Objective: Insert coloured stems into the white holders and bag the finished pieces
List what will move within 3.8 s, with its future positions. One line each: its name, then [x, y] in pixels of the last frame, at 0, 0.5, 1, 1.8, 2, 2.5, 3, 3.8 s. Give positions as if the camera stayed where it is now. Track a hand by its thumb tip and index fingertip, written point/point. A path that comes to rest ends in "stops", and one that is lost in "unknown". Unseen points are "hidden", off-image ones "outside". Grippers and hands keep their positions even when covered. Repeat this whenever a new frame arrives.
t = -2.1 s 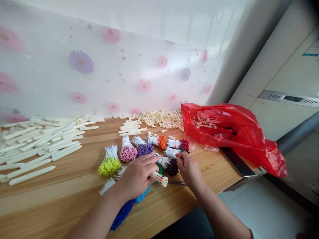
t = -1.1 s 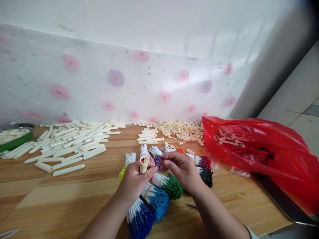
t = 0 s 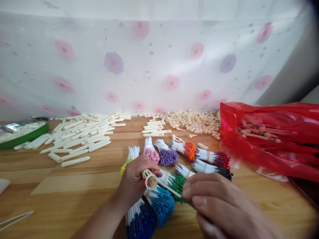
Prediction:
white slotted holder tube: [149, 179] [154, 178] [160, 171] [160, 163] [161, 164] [160, 162] stops
maroon-tipped stem: [172, 191] [168, 182] [161, 172] hidden hidden hidden hidden hidden
left hand: [160, 171]/[161, 176] [162, 175]/[160, 175] [160, 176]/[163, 161] [160, 167]/[157, 157] [160, 166]/[157, 158] [159, 165]/[156, 158] [159, 165]/[155, 159] [156, 163]/[158, 161]
right hand: [191, 217]/[188, 203] [176, 190]/[164, 183] [174, 174]/[170, 175] [170, 162]/[169, 168] [170, 162]/[168, 167] [169, 162]/[168, 167] [166, 161]/[167, 164] [183, 159]/[178, 157]

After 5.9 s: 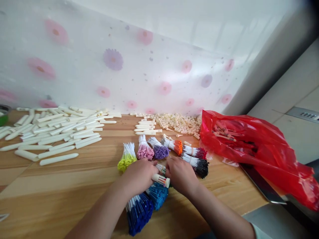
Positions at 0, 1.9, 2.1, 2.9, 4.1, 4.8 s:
white slotted holder tube: [160, 180] [153, 165] [156, 167] [156, 166] [164, 159] [163, 156]
green-tipped stem: hidden [207, 170] [192, 163] [194, 168] [166, 159] hidden
left hand: [154, 176]/[157, 182] [163, 159]/[161, 166] [166, 159]/[164, 168] [166, 159]/[163, 168] [164, 161]/[161, 156] [158, 157]/[158, 153]
right hand: [171, 168]/[169, 169] [233, 189]/[226, 180] [198, 175]/[204, 165] [204, 184]/[207, 174] [176, 157]/[173, 159] [172, 154]/[170, 156]

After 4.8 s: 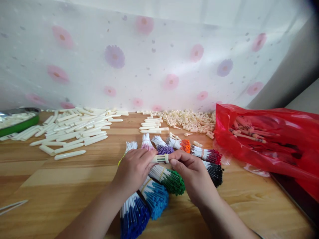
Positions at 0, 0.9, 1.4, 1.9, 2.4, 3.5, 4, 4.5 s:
white slotted holder tube: [161, 159] [156, 159] [156, 164] [156, 167] [141, 147] [151, 169] stops
light-blue-tipped stem: hidden hidden hidden [165, 180] [155, 156] [203, 185] [176, 179] [172, 179]
left hand: [156, 160]/[157, 154] [153, 169]/[153, 167] [150, 173]/[148, 174] [162, 191]/[158, 187] [155, 161]/[151, 165] [159, 168]/[158, 169] [160, 169]/[159, 173] [159, 168]/[157, 172]
right hand: [170, 158]/[168, 161] [165, 191]/[163, 191] [167, 189]/[167, 190] [179, 186]/[170, 192] [161, 158]/[158, 152] [229, 198]/[233, 191] [185, 192]/[185, 191] [181, 190]/[182, 192]

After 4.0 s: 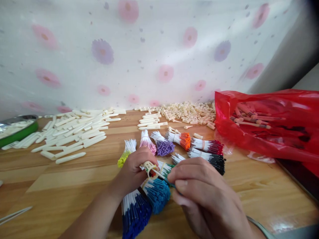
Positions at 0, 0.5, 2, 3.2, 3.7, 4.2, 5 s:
white slotted holder tube: [150, 168] [150, 166] [155, 155] [143, 146] [142, 142] [148, 143] [159, 157]
light-blue-tipped stem: [166, 179] [164, 179] [156, 155] hidden hidden hidden hidden
left hand: [158, 166]/[157, 170] [157, 165]/[156, 169] [152, 155]/[150, 150] [143, 151]/[142, 155] [142, 148]/[143, 152] [149, 150]/[148, 151] [158, 161]/[155, 166]
right hand: [177, 193]/[175, 193] [175, 190]/[173, 194] [164, 154]/[162, 160] unknown

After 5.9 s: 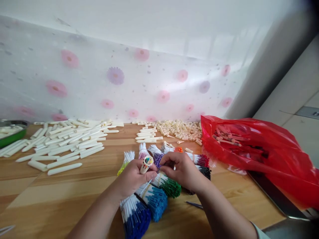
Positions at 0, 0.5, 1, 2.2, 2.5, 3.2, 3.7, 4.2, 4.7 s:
white slotted holder tube: [147, 165] [143, 161] [147, 171] [156, 169] [157, 164] [158, 165] [160, 164] [158, 161] [157, 162]
dark-blue-tipped stem: [154, 177] [161, 160] [190, 172] [166, 167] [166, 164] [159, 165] hidden hidden hidden
left hand: [156, 172]/[155, 175] [157, 167]/[155, 173] [156, 167]/[157, 165] [160, 174]/[161, 162] [156, 168]/[158, 157] [158, 168]/[157, 158] [159, 168]/[157, 159] [157, 166]/[153, 157] [158, 167]/[154, 160]
right hand: [162, 169]/[160, 169] [163, 161]/[159, 158] [204, 187]/[207, 170] [172, 171]/[166, 166] [172, 166]/[169, 163] [169, 165]/[167, 167] [171, 164]/[166, 166] [167, 162]/[165, 165] [169, 165]/[165, 164]

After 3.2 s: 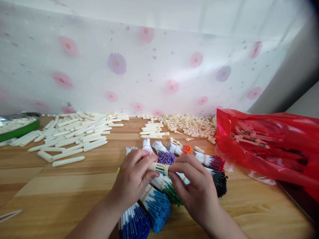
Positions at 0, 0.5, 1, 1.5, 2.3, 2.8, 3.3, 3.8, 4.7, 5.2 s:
white slotted holder tube: [159, 169] [161, 168] [159, 164] [158, 165] [137, 165] [139, 168] [139, 167] [140, 172] [148, 174] [149, 173]
small cream plastic end cap: hidden hidden hidden hidden hidden hidden [175, 140] [181, 138] [156, 181] [154, 180]
left hand: [159, 173]/[158, 159] [160, 173]/[159, 160] [158, 168]/[154, 157] [159, 171]/[156, 161] [152, 164]/[149, 170] [152, 163]/[148, 173] [149, 161]/[144, 171] [152, 166]/[147, 174] [154, 170]/[149, 177] [154, 171]/[150, 178]
right hand: [173, 171]/[169, 174] [175, 169]/[168, 173] [170, 166]/[168, 170] [173, 172]/[167, 169] [225, 222]/[219, 215] [199, 144]/[199, 143] [177, 140]/[177, 137] [180, 139]/[177, 133] [157, 192]/[153, 178] [155, 187]/[151, 178]

